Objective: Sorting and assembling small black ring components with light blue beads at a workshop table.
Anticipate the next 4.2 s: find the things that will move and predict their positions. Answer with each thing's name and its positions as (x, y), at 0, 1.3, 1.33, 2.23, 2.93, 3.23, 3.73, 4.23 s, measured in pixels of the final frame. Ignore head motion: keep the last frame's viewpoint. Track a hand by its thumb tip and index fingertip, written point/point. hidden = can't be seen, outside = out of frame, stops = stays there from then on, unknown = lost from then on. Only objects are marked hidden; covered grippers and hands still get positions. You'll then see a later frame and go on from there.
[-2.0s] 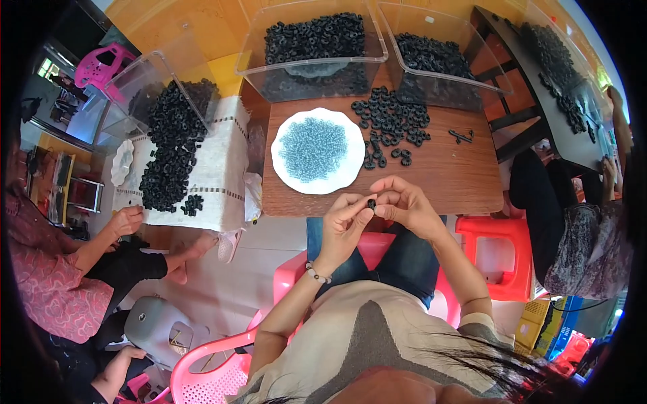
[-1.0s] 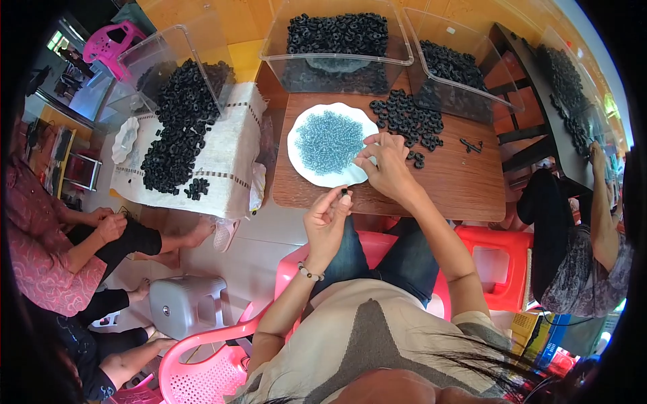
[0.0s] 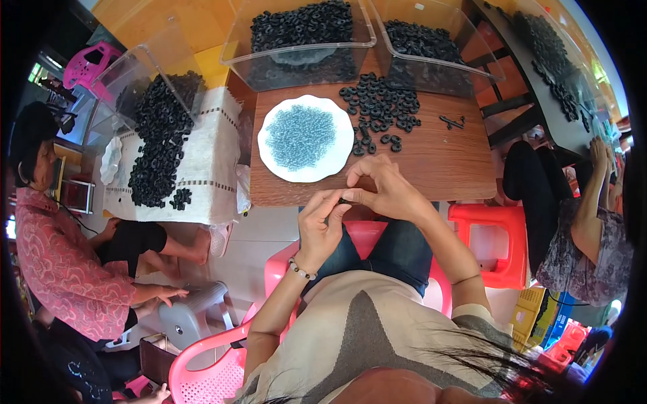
black oval ring component: (344, 200) (360, 205) (360, 206) (356, 198) (360, 204) (360, 207) (362, 213) (363, 212)
small black plug insert: hidden hidden hidden (372, 165) (368, 202) (366, 205) hidden hidden
left hand: (346, 204)/(345, 188) (363, 212)/(362, 196) (364, 212)/(362, 196) (361, 205)/(359, 189) (363, 211)/(362, 193) (360, 213)/(360, 195) (353, 219)/(361, 203) (353, 218)/(363, 202)
right hand: (348, 193)/(357, 184) (377, 139)/(373, 133) (373, 141)/(369, 136) (376, 167)/(369, 161) (376, 203)/(371, 195) (372, 207)/(369, 201) (370, 213)/(372, 212) (371, 213)/(364, 200)

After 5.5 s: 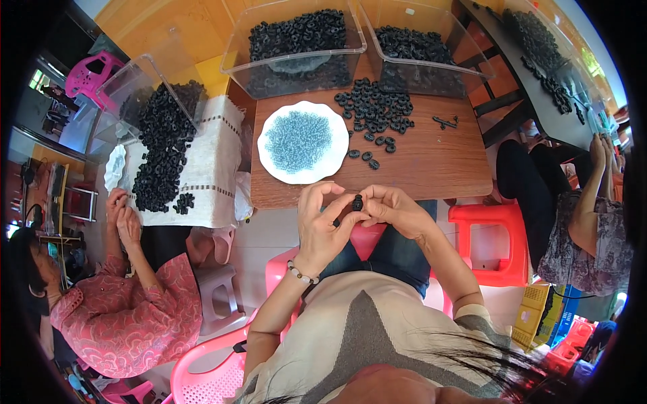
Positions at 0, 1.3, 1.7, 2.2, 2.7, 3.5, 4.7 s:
black oval ring component: hidden hidden (407, 130) (400, 130) (357, 209) (331, 196) hidden
left hand: (358, 215)/(352, 197) (372, 222)/(372, 217) (378, 228)/(377, 223) (370, 224)/(369, 220) (354, 213)/(347, 195) (331, 201)/(335, 191) (326, 196)/(329, 187)
right hand: (367, 201)/(357, 202) (416, 126)/(412, 120) (401, 137)/(403, 125) (404, 132)/(402, 127) (363, 207)/(355, 203) (333, 148)/(329, 135) (324, 141)/(324, 136)

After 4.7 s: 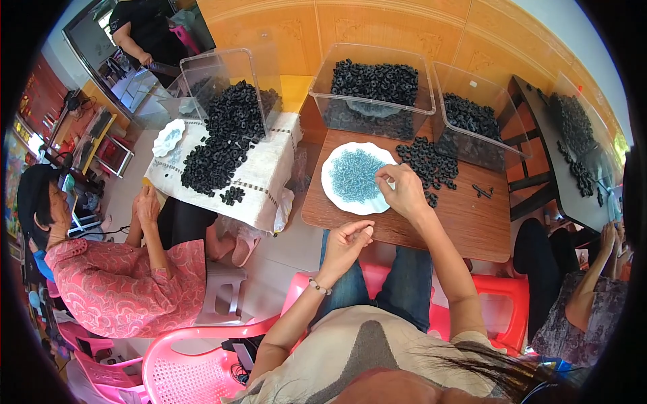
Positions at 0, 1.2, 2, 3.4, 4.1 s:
black oval ring component: hidden (364, 188) (371, 209) (389, 242) (398, 249)
tiny light blue bead: (377, 178) (372, 186) (381, 201) hidden hidden
left hand: (370, 229)/(373, 223) (369, 194)/(366, 181) (377, 216)/(376, 200) (394, 249)/(393, 236) (402, 255)/(402, 245)
right hand: (380, 182)/(381, 178) (378, 183)/(376, 179) (387, 200)/(385, 195) (438, 202)/(436, 197) (456, 185)/(455, 180)

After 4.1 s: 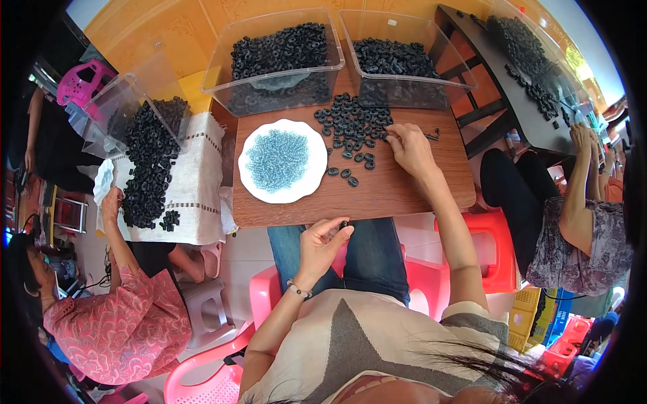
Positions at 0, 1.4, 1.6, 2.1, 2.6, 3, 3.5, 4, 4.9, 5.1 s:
black oval ring component: (344, 224) (339, 223) (339, 226) (342, 232) (345, 234) (351, 239) (346, 232) (346, 234) stops
small black plug insert: (387, 135) (346, 222) (344, 225) hidden hidden hidden hidden hidden hidden hidden
left hand: (350, 229)/(348, 218) (345, 231)/(341, 213) (342, 234)/(340, 217) (335, 238)/(339, 222) (341, 241)/(343, 225) (337, 245)/(345, 227) (341, 239)/(344, 223) (340, 239)/(343, 223) (338, 244)/(343, 230) (341, 245)/(346, 230)
right hand: (393, 136)/(391, 131) (352, 222)/(347, 216) (351, 225)/(347, 222) (349, 230)/(351, 230) (353, 233)/(349, 228) (356, 233)/(330, 224) (354, 231)/(351, 228) (354, 234)/(353, 229) (350, 239)/(353, 239) (354, 237)/(357, 235)

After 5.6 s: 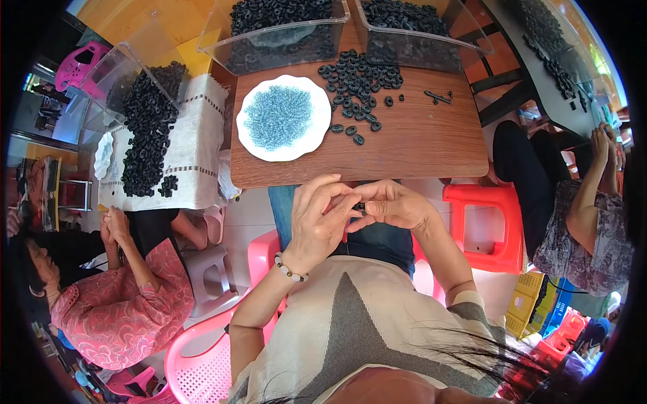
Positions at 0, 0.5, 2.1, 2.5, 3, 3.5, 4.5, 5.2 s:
black oval ring component: (359, 206) (352, 194) hidden hidden hidden hidden hidden hidden
black oval ring component: (388, 101) (388, 101) (358, 142) (333, 177) (302, 169) (300, 163) (325, 179) (334, 181)
tiny light blue bead: hidden hidden hidden hidden (311, 124) (323, 113) (328, 176) hidden
left hand: (349, 213)/(357, 194) (353, 207)/(351, 187) (340, 182)/(338, 168) (326, 180)/(330, 167) (299, 173)/(301, 159) (297, 168)/(298, 154) (327, 185)/(325, 169) (337, 186)/(339, 171)
right hand: (366, 204)/(340, 200) (366, 191)/(340, 195) (369, 142)/(365, 132) (338, 182)/(330, 167) (318, 125)/(313, 120) (317, 116)/(317, 115) (337, 177)/(341, 174) (377, 121)/(383, 116)

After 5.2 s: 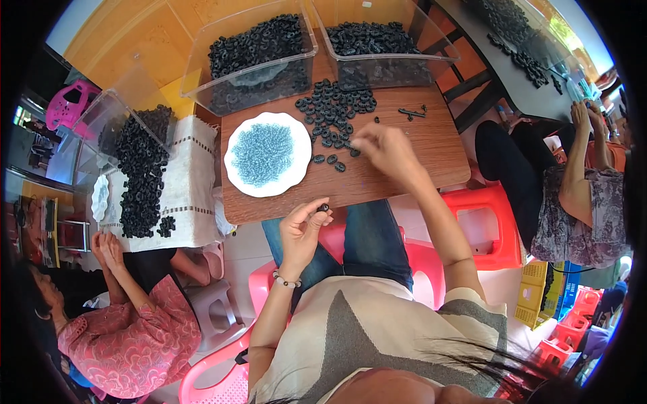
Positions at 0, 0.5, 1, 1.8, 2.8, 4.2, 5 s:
black oval ring component: (322, 208) (321, 207) (324, 210) (330, 215) (339, 216) hidden hidden
small black plug insert: (377, 119) (369, 124) (332, 208) (334, 214) hidden hidden hidden
black oval ring component: hidden hidden hidden hidden hidden (332, 120) (308, 195)
left hand: (325, 213)/(326, 198) (325, 213)/(324, 199) (328, 216)/(324, 200) (329, 218)/(329, 205) (342, 226)/(339, 209) (325, 209)/(328, 204) (311, 204)/(306, 186)
right hand: (356, 146)/(362, 140) (370, 128)/(374, 125) (339, 208)/(339, 204) (338, 216)/(340, 213) (350, 210)/(327, 212) (336, 122)/(335, 117) (313, 186)/(310, 183)

